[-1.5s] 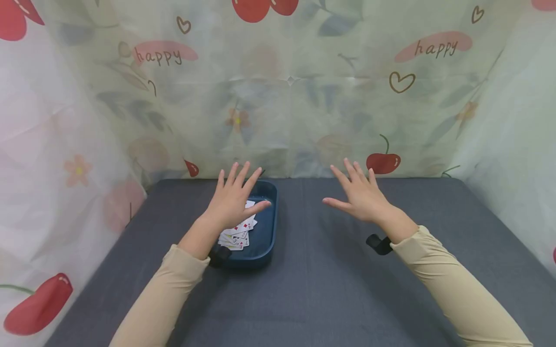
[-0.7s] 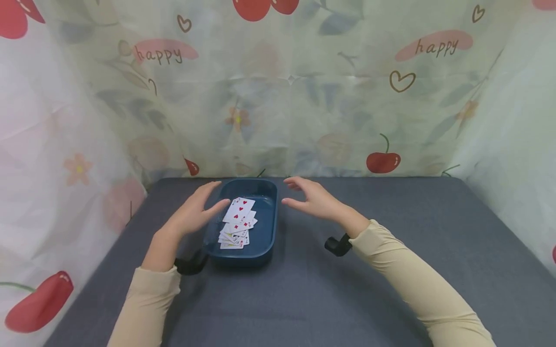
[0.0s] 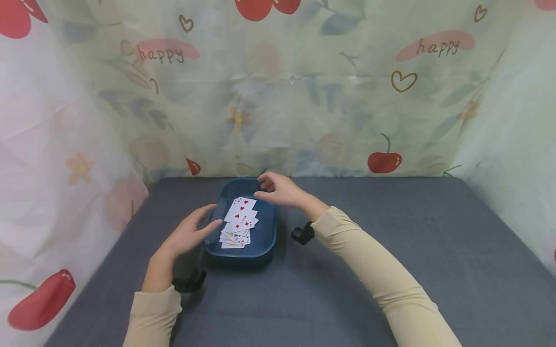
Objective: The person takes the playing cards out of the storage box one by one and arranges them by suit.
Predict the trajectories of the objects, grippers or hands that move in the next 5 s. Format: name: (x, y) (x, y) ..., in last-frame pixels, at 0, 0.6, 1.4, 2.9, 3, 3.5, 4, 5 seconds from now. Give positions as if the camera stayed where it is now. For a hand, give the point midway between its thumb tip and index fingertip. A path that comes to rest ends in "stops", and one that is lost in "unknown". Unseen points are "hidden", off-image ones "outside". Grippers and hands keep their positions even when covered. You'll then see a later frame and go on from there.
three of hearts card: (240, 209) (240, 209) (240, 209) (238, 194) (237, 190) (280, 169) (305, 189) (303, 198)
right hand: (257, 187) (241, 187) (241, 200) (245, 185) (246, 179) (286, 166) (308, 185) (295, 182)

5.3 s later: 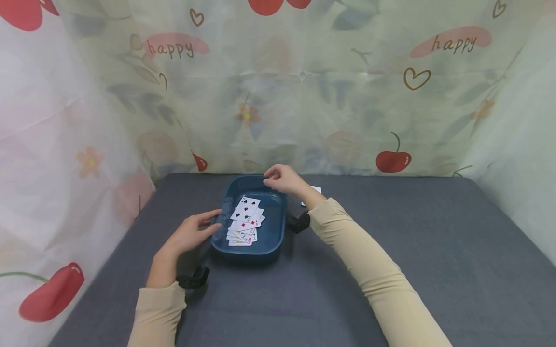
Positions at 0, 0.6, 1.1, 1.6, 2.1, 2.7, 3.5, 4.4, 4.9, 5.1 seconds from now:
five of spades card: (245, 209) (245, 209) (245, 209) (243, 209) (240, 200) (280, 174) (336, 189) (339, 197) stops
right hand: (266, 179) (245, 197) (248, 203) (248, 207) (244, 187) (284, 166) (338, 182) (342, 189) (318, 179) (296, 177)

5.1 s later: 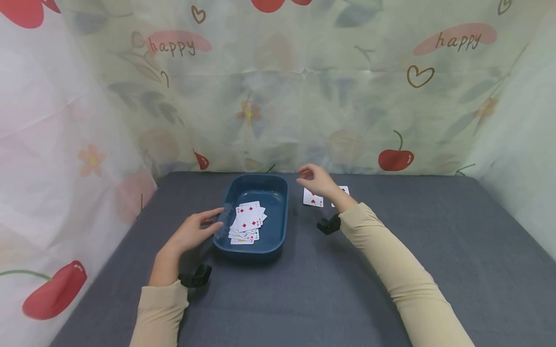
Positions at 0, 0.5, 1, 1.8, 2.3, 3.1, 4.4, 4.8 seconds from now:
four of diamonds card: (248, 216) (248, 216) (248, 216) (247, 217) (248, 216) (273, 179) (366, 190) (365, 193)
right hand: (298, 176) (253, 184) (245, 198) (244, 212) (246, 204) (273, 175) (366, 188) (366, 191)

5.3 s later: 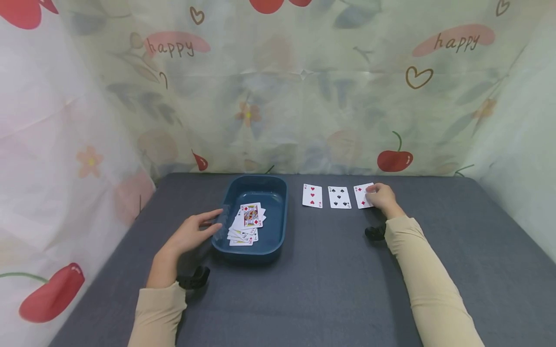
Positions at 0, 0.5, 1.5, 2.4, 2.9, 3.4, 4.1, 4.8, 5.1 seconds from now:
queen of diamonds card: (251, 215) (251, 215) (251, 215) (251, 215) (252, 216) (249, 217) (263, 191) (320, 197) (343, 204)
right hand: (365, 192) (354, 184) (253, 186) (248, 203) (248, 210) (246, 207) (262, 181) (318, 188) (340, 194)

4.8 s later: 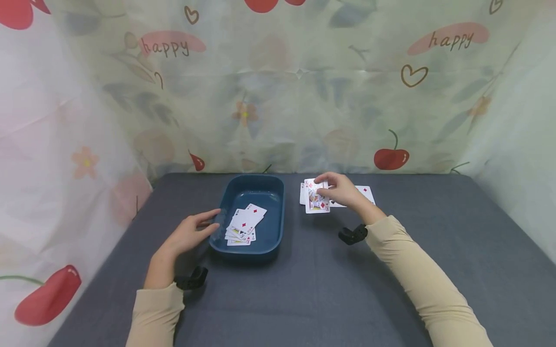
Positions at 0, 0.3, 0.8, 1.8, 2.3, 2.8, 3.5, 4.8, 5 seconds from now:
queen of diamonds card: (317, 196) (340, 203) (366, 215) (373, 223) stops
right hand: (315, 187) (337, 193) (360, 204) (368, 214) (369, 213) (329, 196) (249, 190) (249, 212) (250, 211)

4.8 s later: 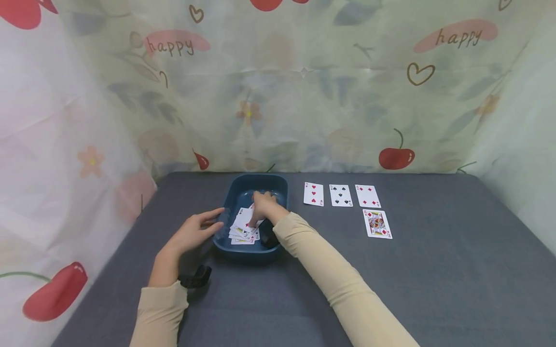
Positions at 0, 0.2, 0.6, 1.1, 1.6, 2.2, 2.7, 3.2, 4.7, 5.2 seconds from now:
two of diamonds card: (252, 218) (252, 217) (245, 210) (268, 195) (341, 207) (385, 242) (387, 256) stops
right hand: (253, 211) (253, 210) (252, 190) (274, 178) (342, 191) (378, 223) (379, 235) (377, 234) (247, 194) (250, 208)

